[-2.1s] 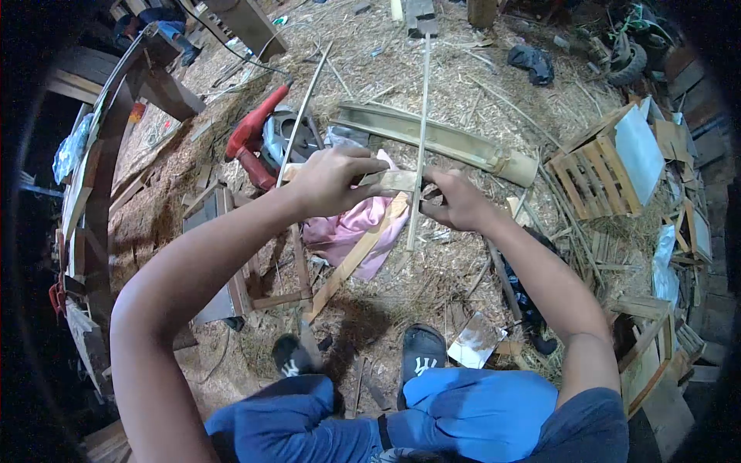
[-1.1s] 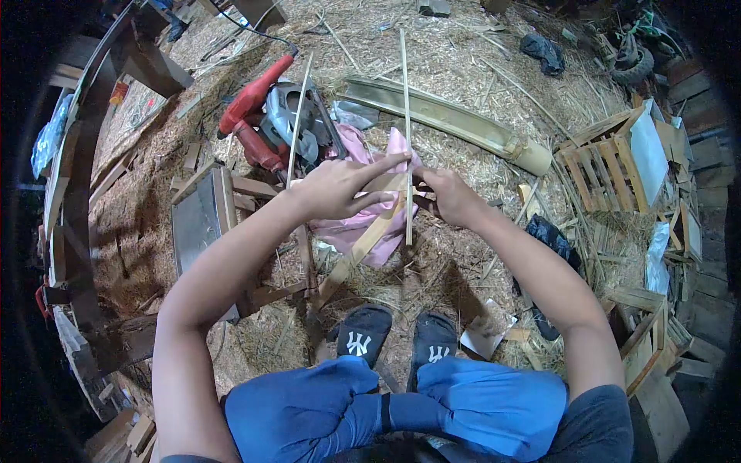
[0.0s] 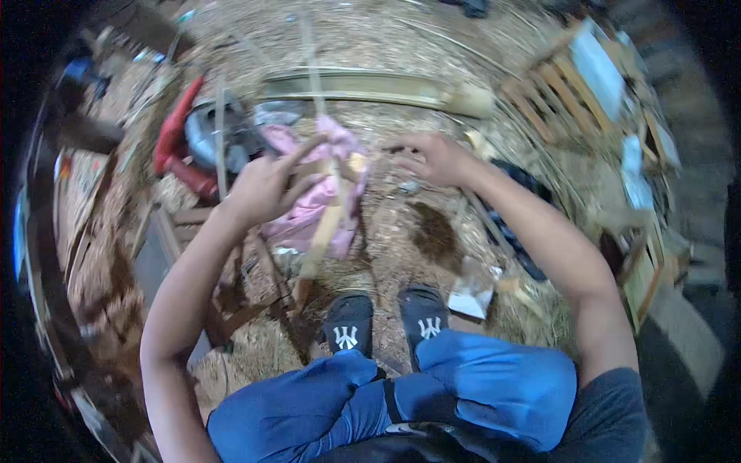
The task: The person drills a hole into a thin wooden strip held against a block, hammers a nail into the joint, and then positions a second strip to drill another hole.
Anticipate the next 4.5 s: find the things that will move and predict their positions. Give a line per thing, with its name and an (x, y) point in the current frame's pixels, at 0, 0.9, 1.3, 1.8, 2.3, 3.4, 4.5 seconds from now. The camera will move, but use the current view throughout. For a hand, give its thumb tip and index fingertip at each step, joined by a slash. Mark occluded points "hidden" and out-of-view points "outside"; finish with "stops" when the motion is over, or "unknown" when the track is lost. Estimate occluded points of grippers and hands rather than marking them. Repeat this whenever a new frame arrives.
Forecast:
right hand: (396, 161)/(388, 146) (523, 147)/(525, 151) (540, 204)/(548, 197) (528, 194)/(521, 189) (515, 192)/(515, 185) (520, 182)/(525, 193) (394, 154)/(387, 146)

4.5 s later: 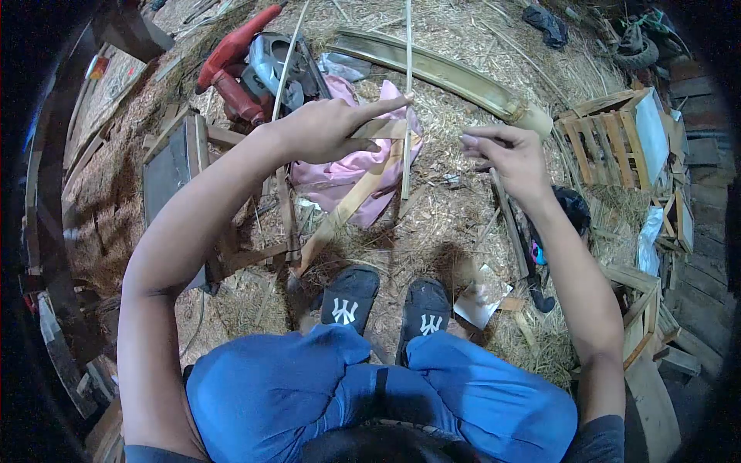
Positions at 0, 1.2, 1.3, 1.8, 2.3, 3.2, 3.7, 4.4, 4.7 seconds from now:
hammer with wooden handle: (508, 220) (508, 220) (508, 220) (508, 220) (508, 220) (508, 220) (510, 215) (492, 147) (468, 128)
small nail: (464, 139) (415, 119) (415, 118) (414, 120) (414, 121) (416, 122) hidden hidden hidden
left hand: (371, 142)/(405, 92) (372, 130)/(412, 85) (373, 132)/(412, 86) (374, 135)/(413, 87) (377, 134)/(415, 87) (383, 134)/(415, 85) (395, 132)/(413, 86) stops
right hand: (469, 138)/(463, 129) (422, 124)/(422, 112) (423, 123)/(423, 112) (424, 127)/(422, 116) (426, 136)/(417, 124) (433, 135)/(423, 103) (506, 170)/(506, 163) (499, 160)/(492, 120) (482, 152)/(465, 112)

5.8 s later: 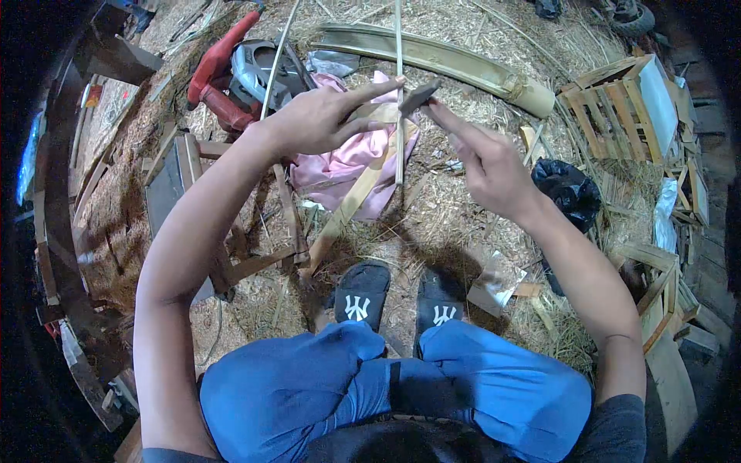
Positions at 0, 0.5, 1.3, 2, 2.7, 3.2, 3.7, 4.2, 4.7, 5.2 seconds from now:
hammer with wooden handle: (440, 118) (458, 94) (467, 102) (438, 116) (439, 117) (486, 72) (443, 117) (478, 88) (453, 87) (437, 121)
right hand: (462, 143)/(431, 103) (472, 127)/(440, 81) (486, 129)/(469, 80) (472, 144)/(432, 102) (466, 141)/(433, 102) (494, 107)/(483, 45) (474, 141)/(440, 99) (487, 126)/(465, 76) (478, 128)/(442, 77) (472, 149)/(435, 112)

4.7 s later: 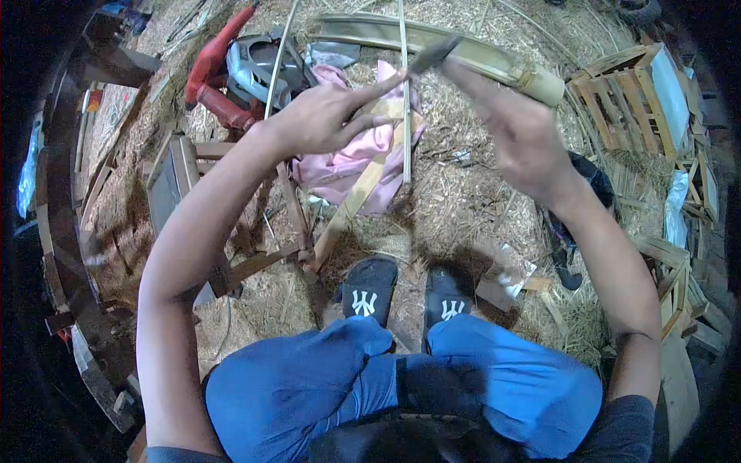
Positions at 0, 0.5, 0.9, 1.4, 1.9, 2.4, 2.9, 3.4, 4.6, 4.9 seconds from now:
wooden frame with two thin strips: (390, 108) (392, 106) (392, 106) (391, 108) (390, 108) (379, 110) (380, 93) (365, 59) (367, 106) (418, 87)
hammer with wooden handle: (456, 78) (443, 112) (457, 83) (444, 109) (444, 110) (488, 111) (531, 172) (530, 180) stops
left hand: (378, 118)/(399, 72) (386, 114)/(407, 67) (380, 115)/(401, 70) (385, 115)/(402, 72) (384, 115)/(396, 73) (371, 120)/(380, 67) (363, 110)/(375, 72) (345, 80)/(353, 38) outside outside
right hand: (484, 120)/(443, 67) (479, 142)/(438, 104) (479, 128)/(439, 85) (482, 136)/(437, 101) (483, 139)/(433, 99) (482, 124)/(469, 94) (510, 131)/(511, 127) (507, 67)/(493, 66) (519, 66)/(508, 59) (522, 40)/(524, 18)

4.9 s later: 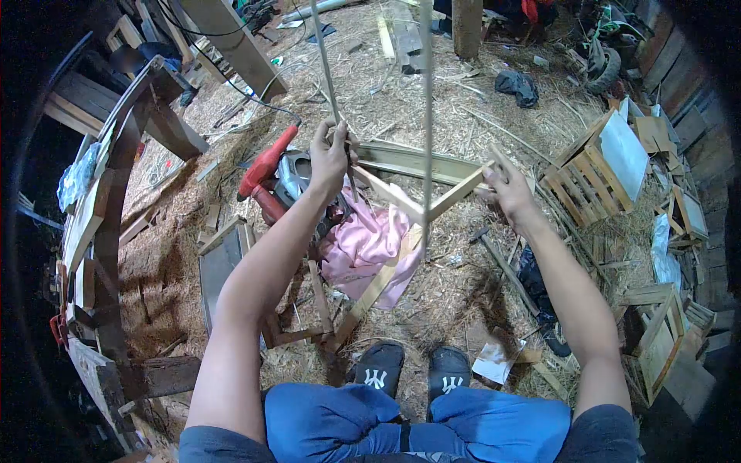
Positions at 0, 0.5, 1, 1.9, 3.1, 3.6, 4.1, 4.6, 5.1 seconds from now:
wooden frame with two thin strips: (417, 208) (429, 161) (428, 164) (441, 158) (451, 165) (431, 153) (428, 152) (415, 161) (382, 209)
left hand: (346, 120)/(348, 123) (355, 109)/(356, 110) (358, 117)/(372, 113) (393, 152)/(393, 132) (407, 171)/(426, 143) (357, 134)/(388, 115) (346, 129)/(373, 119) (373, 135)/(382, 118) (367, 200)/(376, 184)
right hand: (485, 162)/(489, 143) (477, 152)/(469, 145) (483, 154)/(473, 149) (498, 150)/(486, 149) (498, 157)/(483, 153) (489, 156)/(473, 154) (490, 156)/(474, 157) (457, 180)/(445, 180) (440, 169)/(433, 149)

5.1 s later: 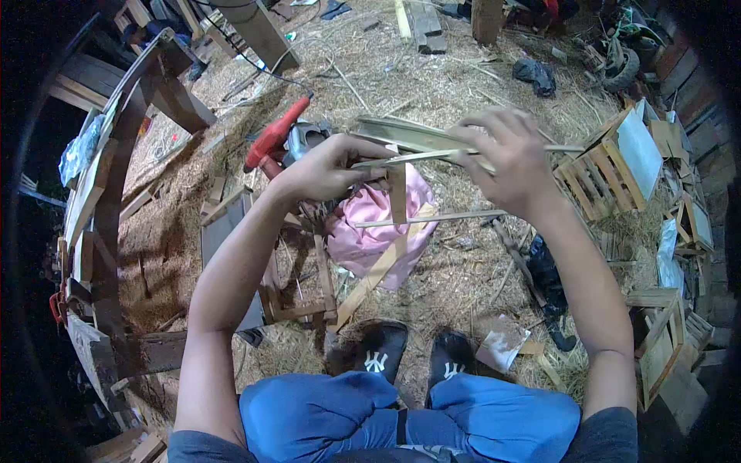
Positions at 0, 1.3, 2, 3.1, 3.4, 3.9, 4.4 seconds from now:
wooden frame with two thin strips: (398, 179) (402, 205) (403, 205) (402, 206) (401, 206) (397, 206) (394, 205)
left hand: (382, 170)/(392, 155) (388, 205)/(400, 193) (385, 206)/(393, 193) (383, 193)/(357, 208) (370, 196)/(346, 212) (365, 195)/(340, 208) (289, 113)/(277, 97)
right hand: (463, 141)/(456, 120) (451, 208)/(424, 196) (445, 208)/(426, 195) (440, 209)/(425, 198) (439, 208)/(424, 198) (444, 209)/(413, 203) (443, 207)/(411, 198)

